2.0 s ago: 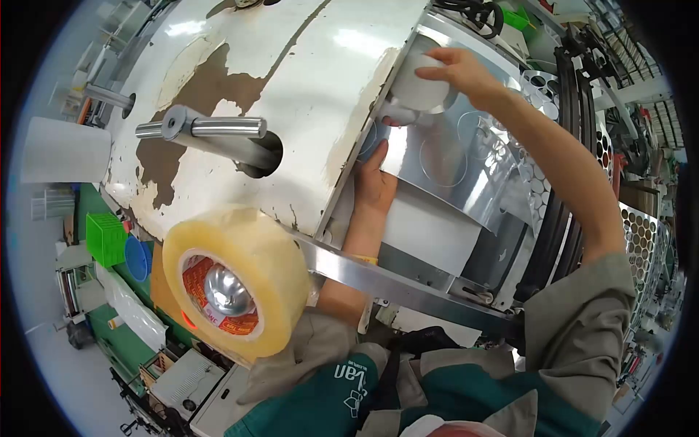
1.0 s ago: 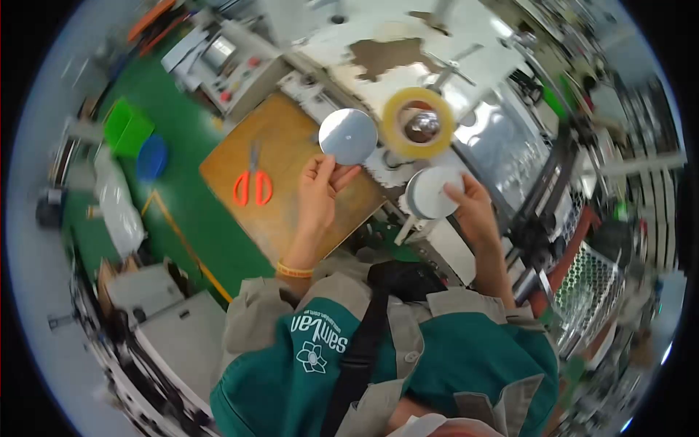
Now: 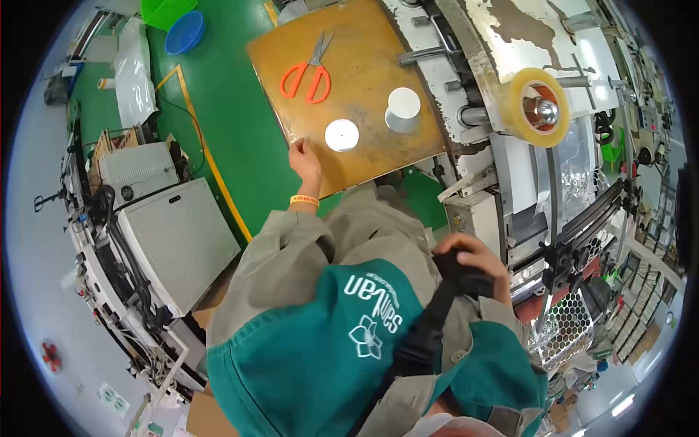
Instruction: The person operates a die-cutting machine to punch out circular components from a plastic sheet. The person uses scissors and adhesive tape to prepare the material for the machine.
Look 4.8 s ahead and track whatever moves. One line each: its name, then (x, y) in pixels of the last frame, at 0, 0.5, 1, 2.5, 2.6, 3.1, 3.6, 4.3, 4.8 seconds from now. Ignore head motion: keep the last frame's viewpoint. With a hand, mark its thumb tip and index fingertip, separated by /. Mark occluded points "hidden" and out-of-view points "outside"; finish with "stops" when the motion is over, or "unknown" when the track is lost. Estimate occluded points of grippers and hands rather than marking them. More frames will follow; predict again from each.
round silver foil disc: (404, 103) (404, 103) (407, 101) (401, 131) (417, 150) (396, 164) (387, 167) (340, 154) (342, 155)
left hand: (306, 141)/(302, 141) (357, 152)/(352, 132) (410, 108)/(385, 94) (392, 132)/(381, 125) (408, 150)/(395, 140) (392, 163)/(376, 148) (384, 167)/(374, 157) (371, 143)/(361, 136) (397, 118)/(384, 109)
right hand: (458, 258)/(443, 253) (458, 288)/(454, 286) (474, 252)/(469, 251) (458, 209)/(456, 200) (463, 181)/(457, 170) (425, 173)/(419, 158) (413, 176)/(408, 164) (414, 188)/(412, 183) (433, 211)/(432, 204)

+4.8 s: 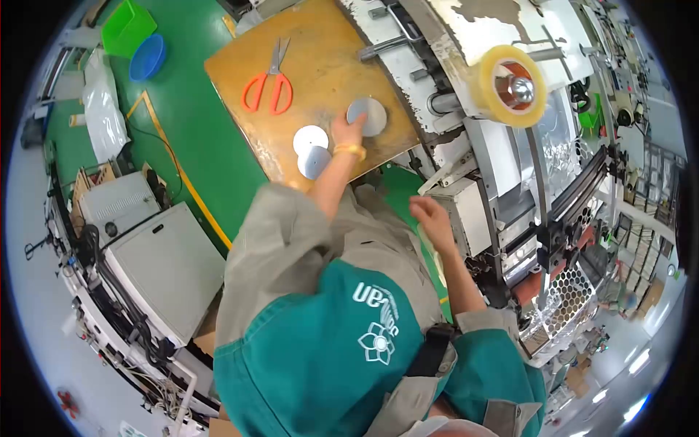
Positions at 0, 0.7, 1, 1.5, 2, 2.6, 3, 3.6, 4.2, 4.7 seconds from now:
round silver foil disc: (366, 117) (343, 178) (337, 163) (348, 173) (353, 188) (348, 194) (348, 188) (356, 175) (362, 164) (345, 142)
left hand: (365, 117)/(349, 109) (328, 176)/(324, 169) (324, 167)/(319, 162) (330, 182)/(326, 169) (333, 177)/(329, 162) (326, 169)/(330, 182) (321, 168)/(326, 179) (335, 183)/(335, 177) (294, 186)/(289, 183) (322, 169)/(294, 164)
right hand: (414, 208)/(412, 201) (365, 170)/(359, 147) (371, 170)/(365, 157) (380, 163)/(371, 154) (371, 179)/(369, 170) (360, 172)/(358, 178) (362, 168)/(354, 170) (378, 160)/(368, 158) (376, 168)/(375, 165) (362, 213)/(354, 214)

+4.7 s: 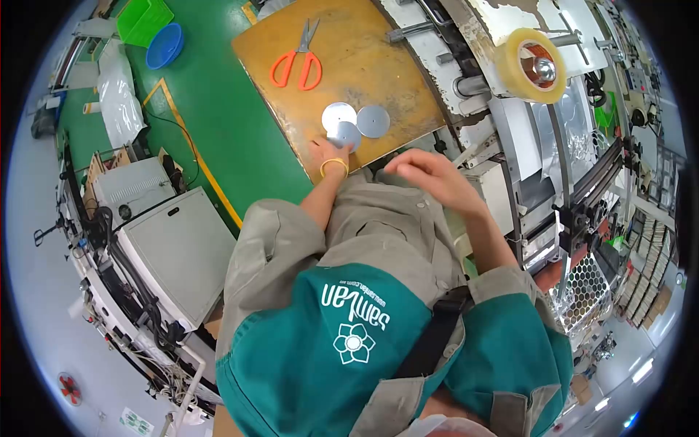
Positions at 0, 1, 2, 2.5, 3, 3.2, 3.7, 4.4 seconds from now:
round silver foil disc: (343, 137) (343, 137) (342, 131) (317, 138) (323, 144) stops
left hand: (350, 145)/(323, 138) (310, 147)/(309, 149) (349, 139)/(321, 130) (309, 146)/(303, 142) (306, 167)/(291, 160) (336, 167)/(327, 144) (342, 168)/(329, 145) (345, 167)/(328, 142)
right hand: (403, 170)/(393, 173) outside (570, 129)/(560, 137) stops

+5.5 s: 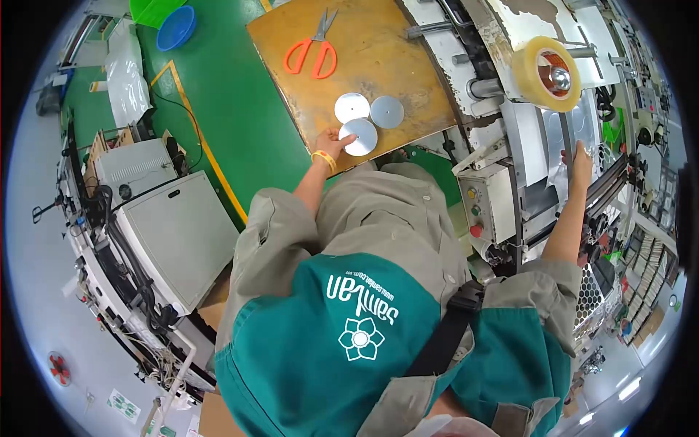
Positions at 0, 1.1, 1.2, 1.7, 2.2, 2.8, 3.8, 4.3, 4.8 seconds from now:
round silver foil disc: (352, 108) (352, 108) (351, 108) (336, 99) (365, 133) (368, 105) hidden hidden hidden
left hand: (351, 137)/(336, 132) (345, 116)/(327, 114) (353, 114)/(323, 113) (333, 98)/(322, 97) (363, 145)/(349, 117) (352, 100)/(336, 97) (539, 91)/(533, 92) (539, 82)/(530, 81) (535, 77)/(528, 78)
right hand: (578, 141)/(567, 150) (577, 141)/(569, 151) (577, 142)/(568, 151) (577, 142)/(568, 152) (577, 142)/(568, 151) (578, 144)/(569, 150) (542, 179)/(544, 175) (542, 166)/(544, 162) (542, 165)/(544, 162)

